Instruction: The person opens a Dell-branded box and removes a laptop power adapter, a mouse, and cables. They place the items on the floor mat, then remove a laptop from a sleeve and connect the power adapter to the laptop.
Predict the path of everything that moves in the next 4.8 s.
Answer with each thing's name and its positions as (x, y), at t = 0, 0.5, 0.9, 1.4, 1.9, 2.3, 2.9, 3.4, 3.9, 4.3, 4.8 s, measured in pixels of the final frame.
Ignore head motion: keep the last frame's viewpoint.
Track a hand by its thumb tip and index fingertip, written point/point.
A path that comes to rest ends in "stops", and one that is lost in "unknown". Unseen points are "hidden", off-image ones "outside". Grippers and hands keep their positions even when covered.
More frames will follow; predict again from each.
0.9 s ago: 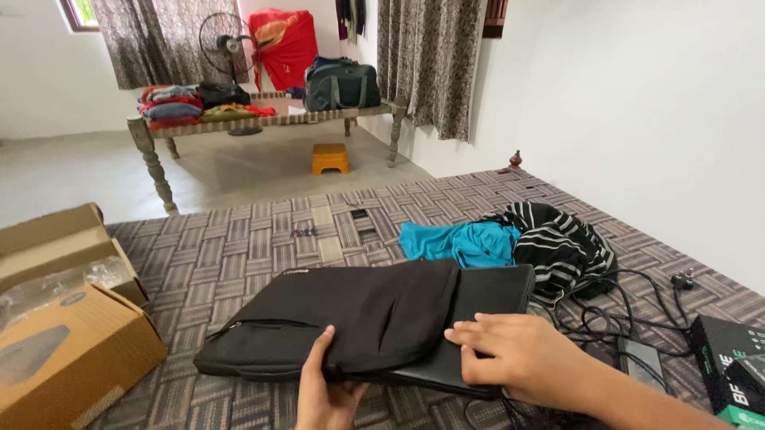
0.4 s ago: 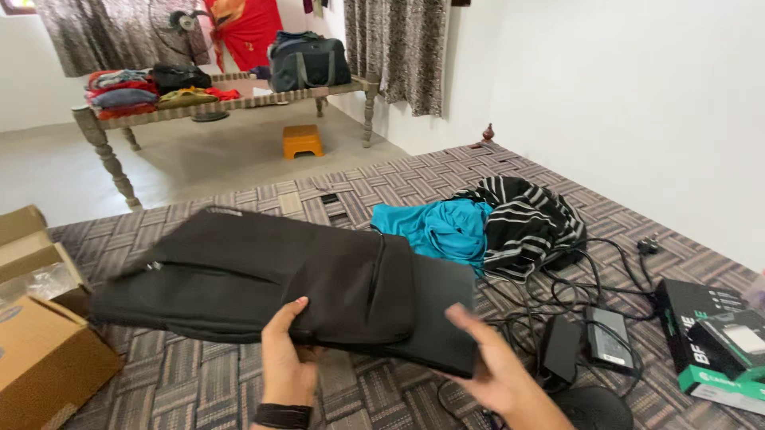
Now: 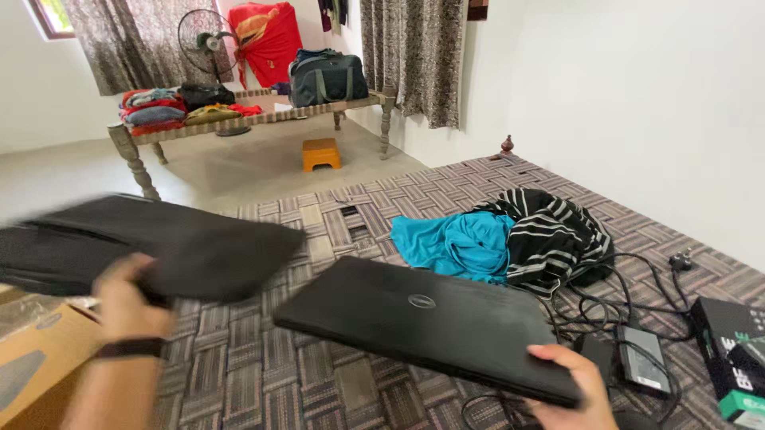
black laptop sleeve: (137, 247) outside outside (25, 334) stops
black Dell laptop: (421, 320) (372, 314) (309, 351) (315, 357) (308, 361) (316, 379) (289, 363) stops
black wired mouse: (633, 423) (633, 423) (633, 423) (633, 423) (633, 423) (633, 423) (633, 423) (674, 429) (636, 325) (540, 292) (385, 309)
left hand: (149, 274)/(144, 257) outside (23, 361)/outside (340, 422)/(325, 380) (261, 400)/(223, 371) (273, 405)/(243, 370) (589, 402)/(577, 383) outside/(629, 422) (621, 355)/(583, 321) (528, 294)/(497, 279) (388, 330)/(339, 267)
right hand: (525, 366)/(530, 336) (461, 324)/(450, 325) (399, 324)/(393, 316) (405, 336)/(425, 342) (393, 348)/(405, 343) (401, 391)/(410, 387) (656, 390)/(667, 383) (663, 393)/(694, 395) (668, 379)/(679, 379) (514, 340)/(543, 325) (383, 328)/(397, 317)

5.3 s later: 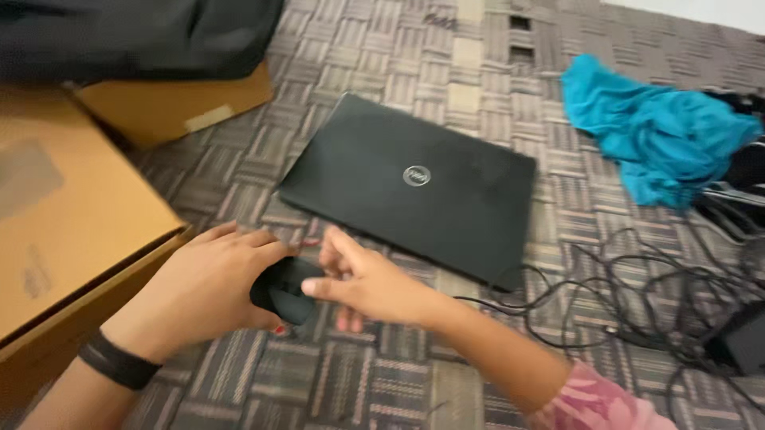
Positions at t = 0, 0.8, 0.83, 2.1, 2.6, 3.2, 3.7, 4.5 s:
left hand: (278, 329)/(295, 250) (521, 237)/(517, 182) (534, 229)/(531, 194) (289, 108)/(268, 73) (370, 51)/(376, 45) (432, 106)/(447, 20) (214, 25)/(219, 21) (369, 11)/outside
right hand: (311, 289)/(329, 270) (552, 180)/(562, 152) (546, 176)/(553, 145) (659, 165)/(704, 143) (588, 90)/(620, 53) (517, 63)/(541, 40) (598, 59)/(619, 46) (595, 100)/(588, 117)

